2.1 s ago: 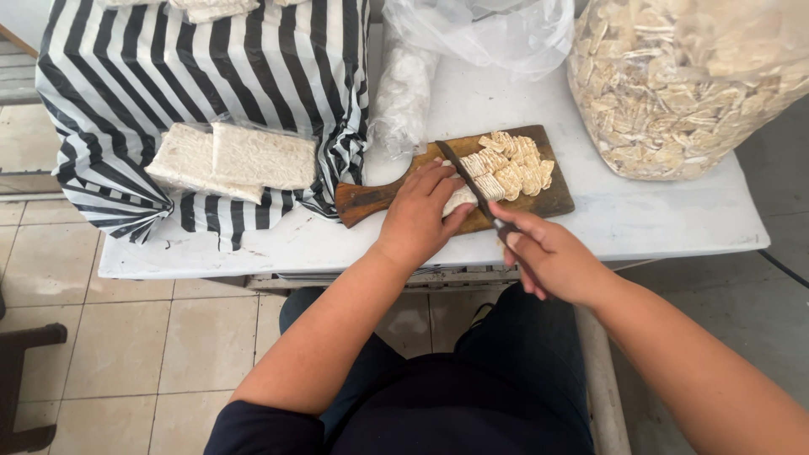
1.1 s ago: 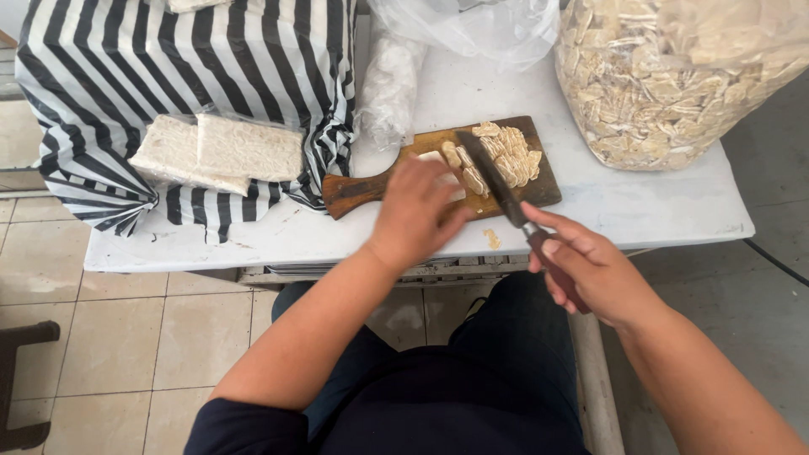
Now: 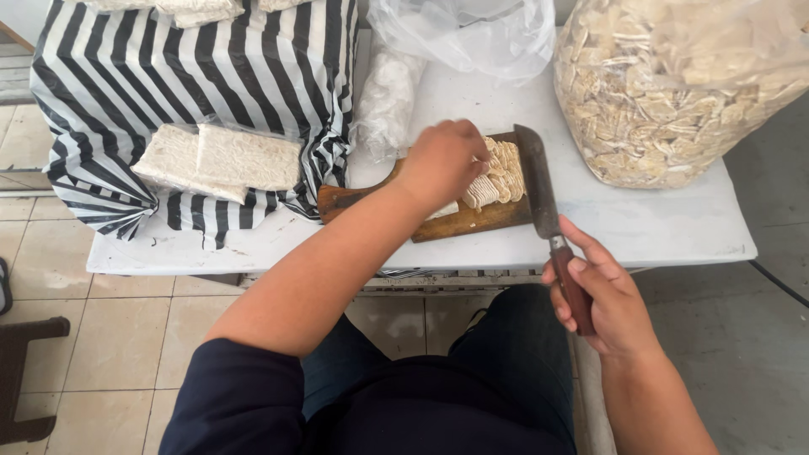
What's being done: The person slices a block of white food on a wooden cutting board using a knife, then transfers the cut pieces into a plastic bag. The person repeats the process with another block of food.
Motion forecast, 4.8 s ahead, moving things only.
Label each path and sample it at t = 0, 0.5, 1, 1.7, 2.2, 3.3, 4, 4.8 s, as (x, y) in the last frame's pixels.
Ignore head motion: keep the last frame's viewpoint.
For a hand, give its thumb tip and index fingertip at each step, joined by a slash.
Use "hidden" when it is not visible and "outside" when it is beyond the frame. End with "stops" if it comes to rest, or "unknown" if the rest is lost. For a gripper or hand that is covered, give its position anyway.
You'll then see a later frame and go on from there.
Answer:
knife with dark blade and brown handle: (554, 233) (542, 231) (546, 228) (484, 246) (486, 244) (480, 239) (505, 275) (487, 248)
white tempeh block: (441, 206) (441, 206) (441, 206) (430, 192) stops
left hand: (483, 163)/(483, 160) (448, 175)/(440, 161) (478, 158)/(480, 150) (433, 218)/(422, 170) (440, 216)/(434, 185) stops
right hand: (574, 263)/(559, 221) (563, 266)/(550, 223) (565, 264)/(555, 220) (504, 276)/(486, 235) (504, 275)/(489, 235) (499, 261)/(481, 225) (528, 304)/(509, 267) (505, 274)/(488, 233)

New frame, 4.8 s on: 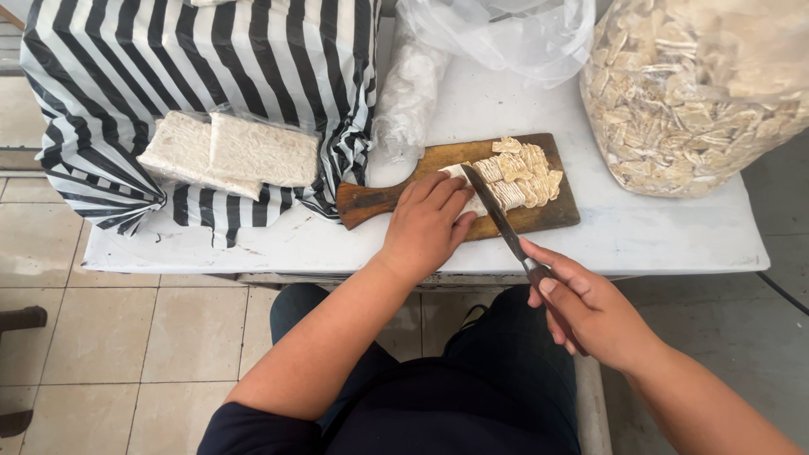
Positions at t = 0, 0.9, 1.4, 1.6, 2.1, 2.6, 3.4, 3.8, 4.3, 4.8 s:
knife with dark blade and brown handle: (521, 254) (526, 271) (520, 255) (516, 251) (521, 271) (526, 265) (522, 279) (548, 287) (512, 250) (506, 251)
right hand: (541, 282)/(521, 239) (549, 302)/(527, 260) (543, 283)/(520, 239) (542, 282)/(519, 238) (539, 295)/(520, 256) (551, 297)/(529, 251) (544, 306)/(523, 268) (572, 319)/(550, 273) (534, 278)/(514, 237) (525, 276)/(507, 239)

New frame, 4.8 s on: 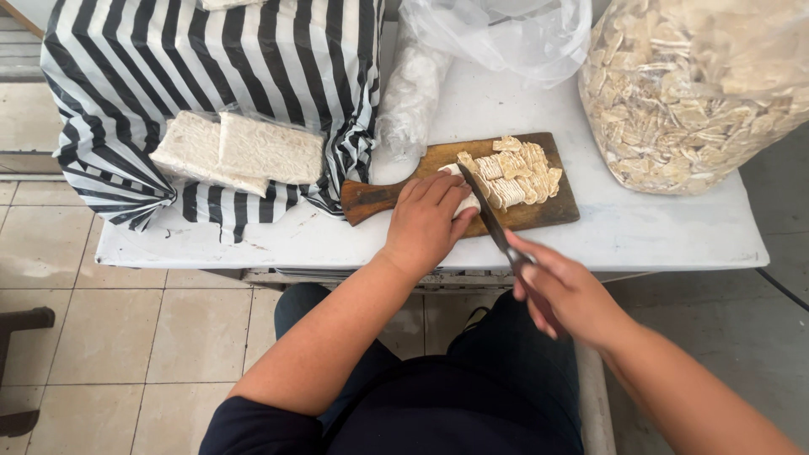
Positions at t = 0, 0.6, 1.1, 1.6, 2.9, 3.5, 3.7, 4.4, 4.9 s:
knife with dark blade and brown handle: (508, 248) (535, 262) (510, 243) (530, 285) (507, 260) (519, 253) (505, 245) (527, 288) (512, 249)
right hand: (527, 272)/(508, 236) (563, 294)/(538, 248) (530, 267)/(511, 231) (551, 310)/(528, 272) (527, 286)/(507, 250) (542, 284)/(521, 239) (525, 271)/(505, 233) (549, 311)/(527, 275) (532, 276)/(513, 237)

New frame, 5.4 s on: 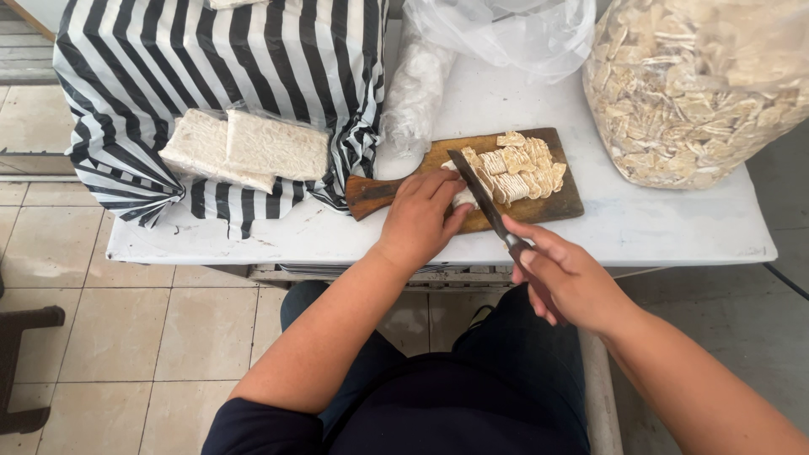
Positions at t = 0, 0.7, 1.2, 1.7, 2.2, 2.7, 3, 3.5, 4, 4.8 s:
knife with dark blade and brown handle: (504, 234) (548, 293) (507, 239) (491, 220) (549, 293) (507, 239) (499, 233) (534, 284) (520, 247) (499, 236)
right hand: (525, 257)/(506, 221) (574, 320)/(547, 278) (528, 263)/(508, 226) (509, 240)/(491, 206) (581, 323)/(552, 280) (528, 262)/(508, 226) (521, 253)/(500, 218) (557, 307)/(533, 271) (539, 268)/(521, 233) (518, 258)/(498, 224)

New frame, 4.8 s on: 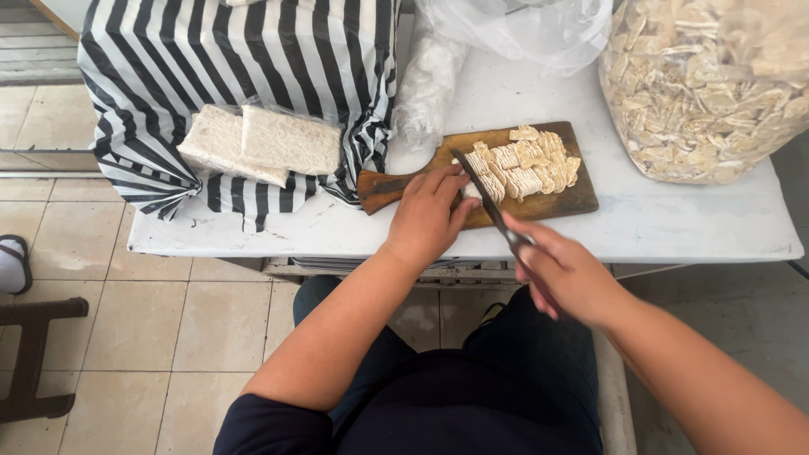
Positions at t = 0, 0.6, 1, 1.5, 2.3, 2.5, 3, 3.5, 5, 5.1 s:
knife with dark blade and brown handle: (507, 233) (541, 261) (518, 241) (497, 217) (530, 249) (516, 237) (514, 238) (495, 217) (511, 239) (504, 230)
right hand: (525, 254)/(506, 221) (565, 291)/(543, 249) (539, 265)/(518, 228) (517, 240)/(498, 205) (555, 275)/(533, 233) (537, 263)/(516, 226) (531, 258)/(512, 225) (515, 238)/(497, 205) (527, 257)/(509, 222) (523, 249)/(506, 217)

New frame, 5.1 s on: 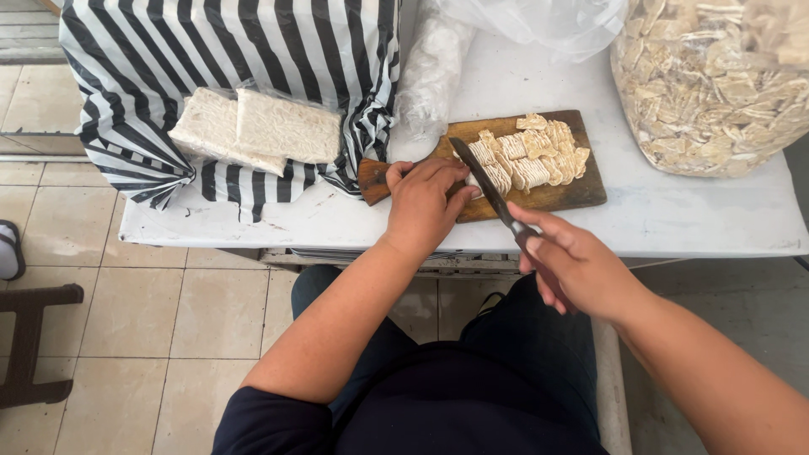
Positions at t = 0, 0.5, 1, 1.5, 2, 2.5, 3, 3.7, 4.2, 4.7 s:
knife with dark blade and brown handle: (509, 221) (546, 279) (534, 251) (523, 239) (539, 270) (538, 258) (515, 235) (556, 274) (526, 249) (554, 284)
right hand: (529, 241)/(512, 208) (570, 306)/(546, 266) (555, 275)/(532, 236) (542, 262)/(521, 224) (564, 297)/(541, 259) (561, 284)/(537, 244) (535, 258)/(514, 222) (583, 304)/(558, 261) (545, 274)/(523, 235) (582, 308)/(554, 270)

